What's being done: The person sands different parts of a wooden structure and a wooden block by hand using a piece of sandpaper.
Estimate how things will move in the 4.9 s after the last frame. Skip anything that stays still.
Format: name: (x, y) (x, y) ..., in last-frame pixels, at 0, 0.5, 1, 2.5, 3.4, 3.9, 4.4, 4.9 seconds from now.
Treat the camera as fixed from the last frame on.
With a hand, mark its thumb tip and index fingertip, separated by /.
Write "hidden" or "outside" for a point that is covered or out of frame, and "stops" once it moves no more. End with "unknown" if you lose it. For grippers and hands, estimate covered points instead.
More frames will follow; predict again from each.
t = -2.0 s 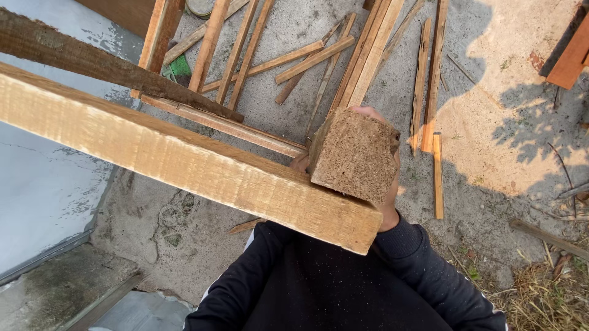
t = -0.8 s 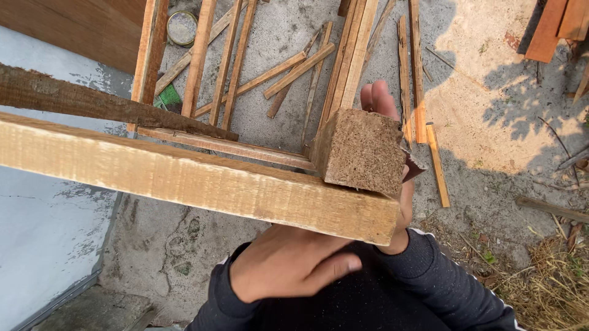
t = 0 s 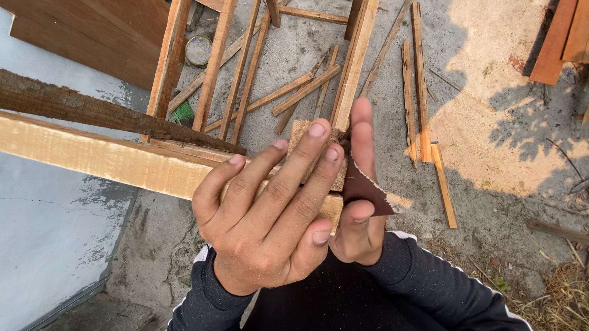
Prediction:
dark red sandpaper piece: (363, 187) (365, 179) (370, 165) (376, 191) (358, 171) (350, 177) (351, 188) (365, 182)
left hand: (322, 217)/(333, 152) (356, 244)/(333, 161) (343, 239)/(324, 151) (367, 238)/(336, 152) (366, 240)/(332, 155) (351, 237)/(323, 163) (352, 234)/(323, 159) (371, 245)/(333, 161)
right hand: (361, 203)/(362, 125) (363, 189)/(353, 114) (356, 171)/(344, 115) (368, 198)/(366, 137) (355, 193)/(352, 144) (325, 203)/(353, 132) (321, 209)/(358, 116) (362, 193)/(363, 130)

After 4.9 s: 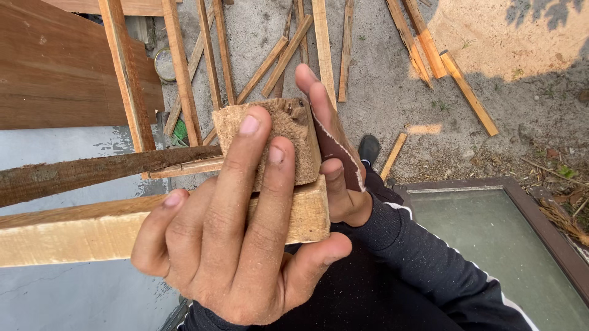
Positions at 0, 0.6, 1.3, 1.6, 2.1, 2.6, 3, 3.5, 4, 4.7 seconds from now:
dark red sandpaper piece: (335, 152) (328, 163) (326, 129) (324, 136) (326, 140) (330, 133) (341, 159) (336, 154) (329, 164) (324, 158)
left hand: (344, 239)/(277, 144) (342, 241)/(272, 144) (343, 255)/(277, 157) (338, 263)/(277, 165) (343, 248)/(281, 154) (343, 247)/(286, 152) (344, 245)/(296, 150) (343, 237)/(296, 146) (337, 235)/(296, 142) (311, 234)/(261, 143)
right hand: (332, 167)/(316, 90) (306, 177)/(322, 118) (353, 152)/(294, 91) (331, 142)/(297, 93) (336, 154)/(305, 96) (337, 160)/(303, 102) (336, 149)/(301, 94) (337, 150)/(305, 105) (328, 160)/(291, 104) (301, 157)/(276, 90)

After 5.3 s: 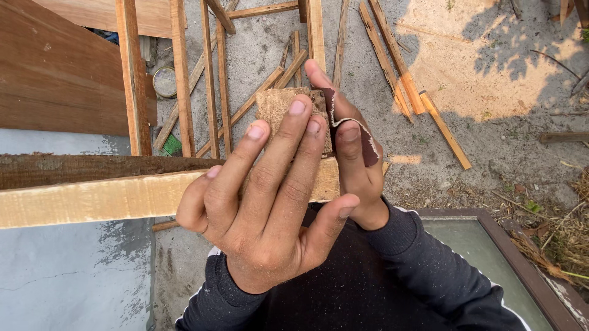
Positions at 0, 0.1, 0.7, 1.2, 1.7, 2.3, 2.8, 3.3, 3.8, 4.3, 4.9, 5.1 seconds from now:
dark red sandpaper piece: (342, 124) (348, 124) (374, 104) (356, 73) (356, 65) (340, 48) (337, 63) (341, 50) (314, 38) (284, 85) stops
left hand: (355, 200)/(314, 130) (358, 205)/(318, 133) (393, 182)/(356, 135) (380, 169)/(353, 125) (366, 170)/(344, 121) (355, 132)/(322, 124) (366, 138)/(324, 146) (376, 128)/(327, 143) (352, 89)/(285, 57) (308, 85)/(266, 84) (323, 90)/(281, 92) (323, 88)/(284, 90)
right hand: (350, 128)/(318, 87) (353, 132)/(323, 91) (364, 102)/(323, 91) (367, 67)/(329, 79) (331, 73)/(296, 91) (320, 39)/(265, 72) (339, 146)/(272, 123) (377, 119)/(315, 115) (297, 35)/(260, 72) (284, 64)/(248, 98) (280, 84)/(246, 113) (279, 92)/(248, 119)

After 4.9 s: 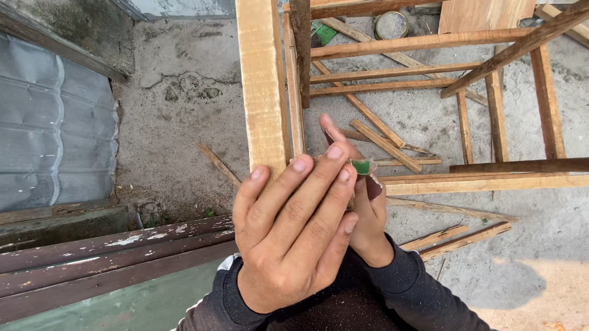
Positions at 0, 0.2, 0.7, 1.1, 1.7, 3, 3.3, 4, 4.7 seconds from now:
dark red sandpaper piece: (361, 170) (360, 167) (353, 179) (349, 178) (358, 204) (340, 229) (346, 233) (343, 230) (337, 236)
left hand: (347, 208)/(344, 169) (348, 208)/(345, 171) (342, 214)/(345, 183) (340, 216)/(346, 187) (324, 220)/(344, 200) (296, 235)/(317, 214) (293, 235)/(315, 214) (290, 245)/(314, 222) (294, 247)/(317, 228)
right hand: (357, 163)/(331, 128) (350, 162)/(326, 129) (362, 194)/(335, 144) (348, 195)/(333, 143) (355, 190)/(337, 144) (339, 215)/(318, 164) (346, 216)/(322, 169) (341, 214)/(318, 164) (335, 215)/(318, 168)

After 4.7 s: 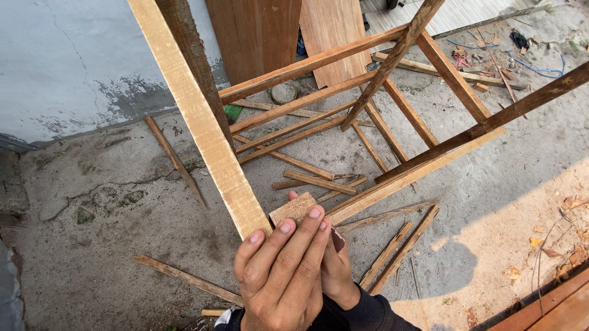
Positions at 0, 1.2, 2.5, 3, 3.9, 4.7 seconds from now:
dark red sandpaper piece: (337, 239) (329, 214) (345, 219) (331, 217) (333, 208) (325, 202)
left hand: (317, 251)/(325, 229) (323, 228)/(316, 204) (315, 222)/(305, 199) (319, 221)/(308, 197) (314, 224)/(307, 200) (314, 223)/(304, 201)
right hand: (328, 223)/(298, 198) (321, 203)/(288, 187) (340, 213)/(300, 172) (335, 220)/(302, 179) (335, 194)/(295, 176) (327, 199)/(286, 178)

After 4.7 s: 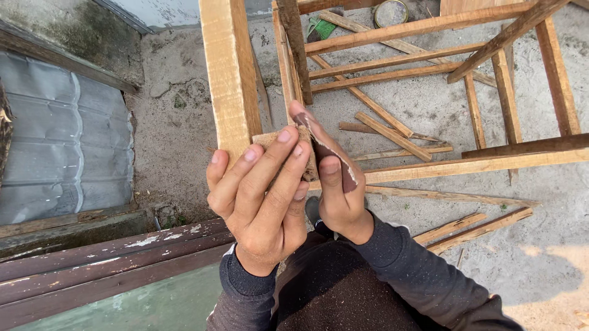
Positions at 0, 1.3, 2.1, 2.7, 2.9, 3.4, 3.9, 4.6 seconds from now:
dark red sandpaper piece: (331, 158) (320, 165) (313, 189) (321, 176) (320, 182) (318, 175) (328, 187) (327, 171)
left hand: (305, 177)/(302, 147) (301, 183)/(298, 155) (298, 187)/(295, 149) (292, 188)/(296, 153) (294, 187)/(296, 154) (288, 185)/(291, 151) (302, 194)/(296, 153) (297, 187)/(293, 149)
right hand: (330, 155)/(299, 113) (327, 172)/(301, 113) (305, 177)/(293, 115) (317, 162)/(290, 117) (318, 162)/(287, 117) (311, 157)/(279, 113) (322, 167)/(298, 119) (327, 158)/(290, 111)

